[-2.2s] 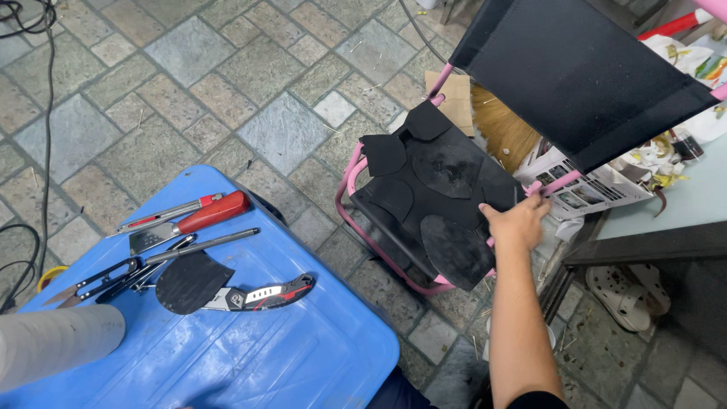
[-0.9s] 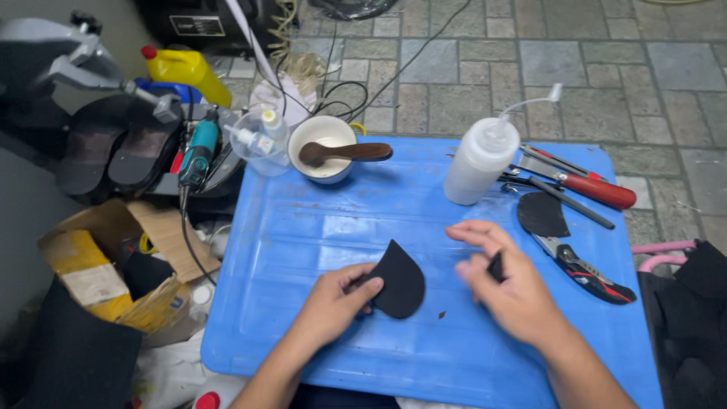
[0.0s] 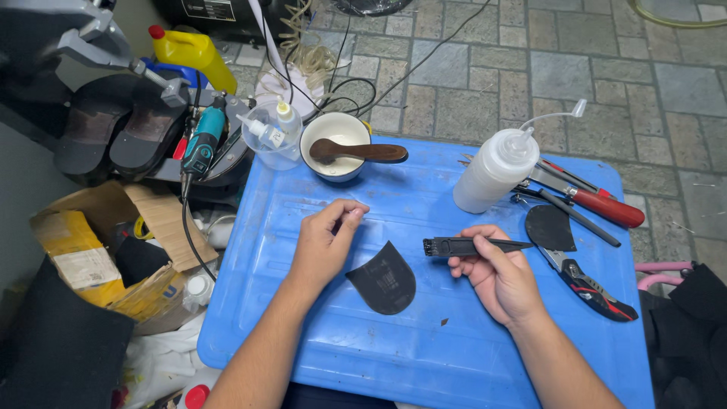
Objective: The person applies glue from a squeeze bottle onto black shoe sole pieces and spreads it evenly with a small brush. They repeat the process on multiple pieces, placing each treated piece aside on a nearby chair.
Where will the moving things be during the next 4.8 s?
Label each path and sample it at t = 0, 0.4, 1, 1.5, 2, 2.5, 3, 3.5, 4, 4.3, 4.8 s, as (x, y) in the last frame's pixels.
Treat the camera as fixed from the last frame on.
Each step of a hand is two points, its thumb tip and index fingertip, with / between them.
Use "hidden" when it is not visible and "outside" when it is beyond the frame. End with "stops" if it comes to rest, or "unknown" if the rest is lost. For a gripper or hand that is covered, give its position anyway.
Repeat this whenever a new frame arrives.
small black brush: (475, 247) (478, 244) (393, 305) (365, 300) (340, 305) (345, 300) (348, 302) (357, 277) (345, 294) (340, 312) (362, 296)
white cloth rag: hidden hidden (315, 351) (311, 354) (288, 353) (301, 352) (299, 354) (297, 332) (312, 345) (313, 352) (295, 339)
left hand: (359, 210)/(364, 207) outside (289, 320)/(278, 317) (300, 347)/(283, 332) (259, 319)/(267, 305) (288, 311)/(285, 298) (287, 308)/(284, 307) (242, 284)/(255, 286) (298, 307)/(295, 296) (290, 322)/(288, 311) (257, 307)/(253, 298)
right hand: (484, 238)/(470, 234) (496, 239)/(479, 233) (404, 300)/(387, 291) (370, 299)/(356, 288) (336, 309)/(324, 296) (343, 306)/(331, 289) (348, 300)/(333, 288) (370, 273)/(354, 263) (347, 293)/(331, 286) (338, 313)/(328, 306) (368, 286)/(353, 286)

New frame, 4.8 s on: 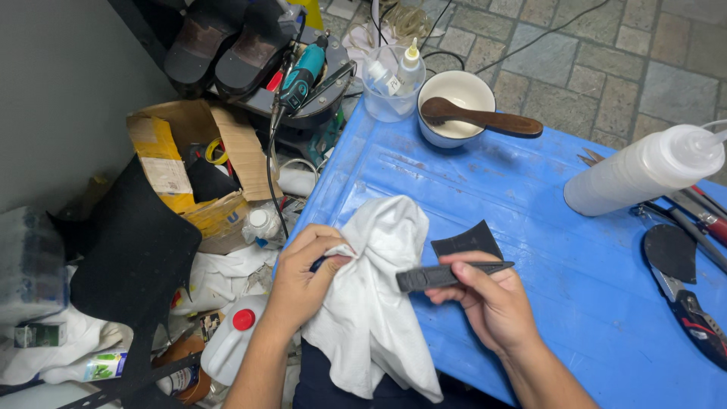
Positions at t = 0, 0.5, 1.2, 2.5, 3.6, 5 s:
black rubber heel piece: (471, 244) (471, 244) (471, 244) (509, 255) (523, 252) (513, 248)
small black brush: (452, 274) (443, 278) (519, 268) (557, 253) (587, 221) (659, 249)
white cloth rag: (375, 298) (410, 309) (440, 340) (462, 392) stops
translucent glue squeeze bottle: (642, 172) (642, 172) (642, 172) (642, 172) (651, 174) (615, 212)
left hand: (347, 257)/(345, 247) (394, 272)/(364, 260) (421, 353)/(423, 334) (498, 311)/(490, 215) (485, 298)/(509, 225) (473, 291)/(481, 221)
right hand: (462, 264)/(443, 261) (438, 282)/(430, 264) (543, 271)/(526, 254) (550, 251)/(548, 244) (679, 191)/(607, 159) (599, 221)/(619, 213)

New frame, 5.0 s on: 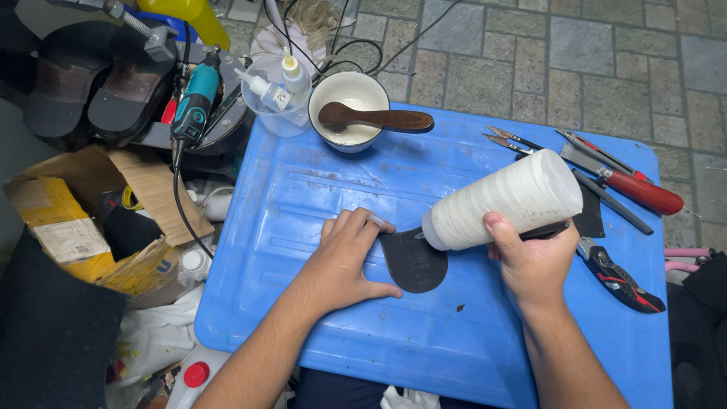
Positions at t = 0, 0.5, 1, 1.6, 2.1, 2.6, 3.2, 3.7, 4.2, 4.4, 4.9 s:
black rubber heel piece: (415, 261) (414, 260) (413, 259) (400, 263) (400, 263) (400, 263) (410, 260) (410, 268) stops
small black brush: (543, 232) (561, 242) (568, 261) (519, 259) (534, 252) (571, 251) (489, 250) (486, 255) (475, 253) (454, 252) (485, 231)
translucent glue squeeze bottle: (503, 201) (518, 212) (521, 231) (475, 230) (493, 218) (531, 214) (508, 183) (528, 158) stops
left hand: (397, 302)/(392, 230) (396, 302)/(393, 231) (395, 300)/(390, 230) (361, 277)/(354, 210) (346, 252)/(348, 217) (374, 284)/(370, 225) (404, 302)/(394, 227) (399, 310)/(403, 233) stops
right hand: (488, 216)/(507, 201) (504, 225)/(519, 213) (509, 243)/(524, 230) (462, 243)/(475, 233) (479, 229)/(496, 217) (541, 218)/(536, 214) (537, 187)/(494, 181) (512, 220)/(484, 221) (458, 259)/(462, 243) (439, 262)/(444, 247) (464, 231)/(465, 226)

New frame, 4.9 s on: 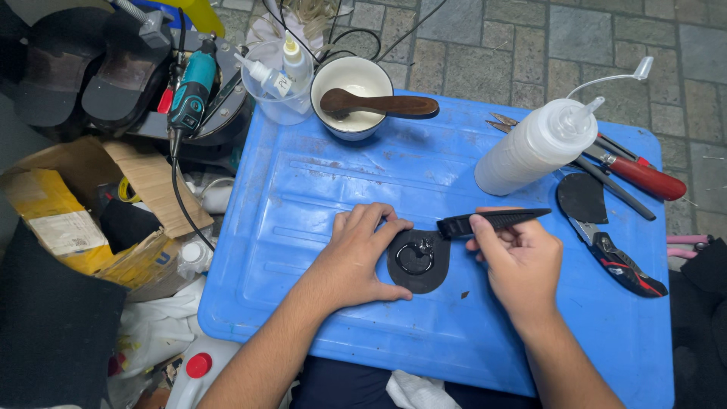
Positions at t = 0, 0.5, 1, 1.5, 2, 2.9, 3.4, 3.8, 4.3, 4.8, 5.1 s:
black rubber heel piece: (418, 260) (420, 258) (429, 260) (428, 258) (431, 260) (430, 264) (437, 274) (445, 274) (453, 274) (460, 271) (462, 269)
small black brush: (492, 222) (491, 214) (471, 238) (492, 230) (510, 229) (511, 235) (496, 239) (521, 241) (507, 264) (529, 242) (511, 228)
left hand: (405, 306)/(409, 227) (408, 303)/(408, 223) (413, 302)/(404, 227) (417, 300)/(396, 236) (412, 307)/(389, 233) (418, 306)/(384, 233) (428, 333)/(391, 242) (430, 307)/(425, 214) (440, 308)/(429, 217) (465, 299)/(419, 228) (467, 294)/(421, 223)
right hand: (470, 222)/(471, 217) (472, 220)/(473, 212) (472, 233)/(473, 223) (477, 233)/(479, 221) (488, 232)/(490, 222) (491, 236)/(494, 224) (483, 240)/(487, 229) (498, 241)/(504, 230) (487, 263)/(497, 248) (507, 240)/(511, 230) (492, 226)/(494, 217)

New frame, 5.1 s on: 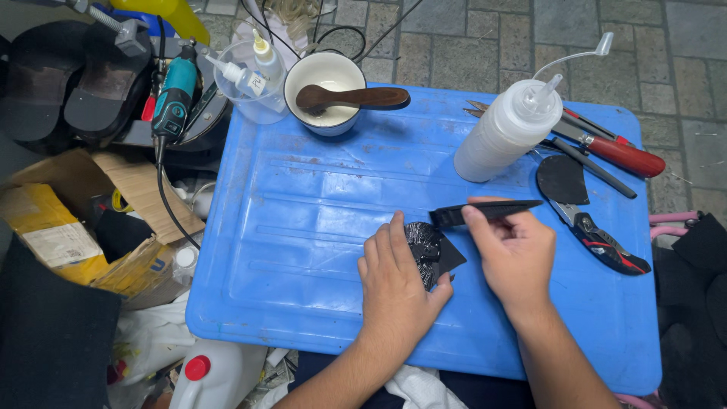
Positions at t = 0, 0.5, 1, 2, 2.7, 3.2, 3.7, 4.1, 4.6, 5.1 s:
black rubber heel piece: (431, 254) (420, 243) (411, 249) (419, 254) (417, 246) (409, 249) (409, 251) stops
small black brush: (484, 211) (486, 212) (469, 221) (494, 225) (463, 244) (451, 252) (464, 265) (440, 250) (468, 226) (460, 229)
left hand: (446, 280)/(395, 213) (441, 262)/(376, 207) (397, 286)/(405, 178) (428, 292)/(383, 210) (418, 287)/(394, 199) (403, 288)/(397, 201) (398, 287)/(399, 206) (391, 286)/(398, 209) (391, 285)/(397, 213) (390, 284)/(399, 217)
right hand: (464, 211)/(467, 202) (468, 211)/(471, 202) (464, 223)/(468, 212) (471, 226)/(475, 216) (449, 245)/(452, 225) (441, 263)/(436, 246) (445, 278)/(443, 261) (435, 259)/(444, 248) (450, 243)/(454, 229) (456, 243)/(463, 231)

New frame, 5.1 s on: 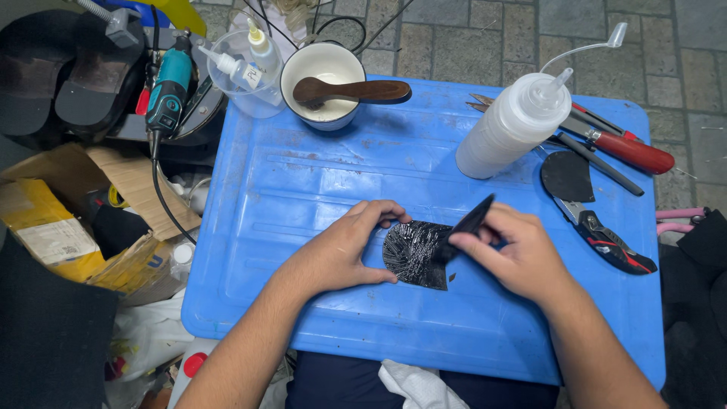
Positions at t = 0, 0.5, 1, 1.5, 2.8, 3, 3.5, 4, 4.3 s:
small black brush: (466, 228) (455, 282) (470, 274) (454, 245) (442, 274) (459, 236) (466, 254) (454, 229) (458, 228)
left hand: (394, 283)/(404, 215) (397, 282)/(402, 213) (398, 283)/(402, 216) (398, 283)/(403, 216) (388, 269)/(387, 205) (391, 269)/(387, 197) (431, 281)/(393, 206) (417, 282)/(390, 190) (407, 279)/(391, 185)
right hand: (462, 242)/(469, 230) (449, 283)/(454, 270) (447, 268)/(455, 256) (449, 258)/(451, 239) (433, 278)/(434, 261) (445, 241)/(449, 225) (447, 255)/(446, 238) (445, 240)/(446, 225) (446, 238)/(441, 226)

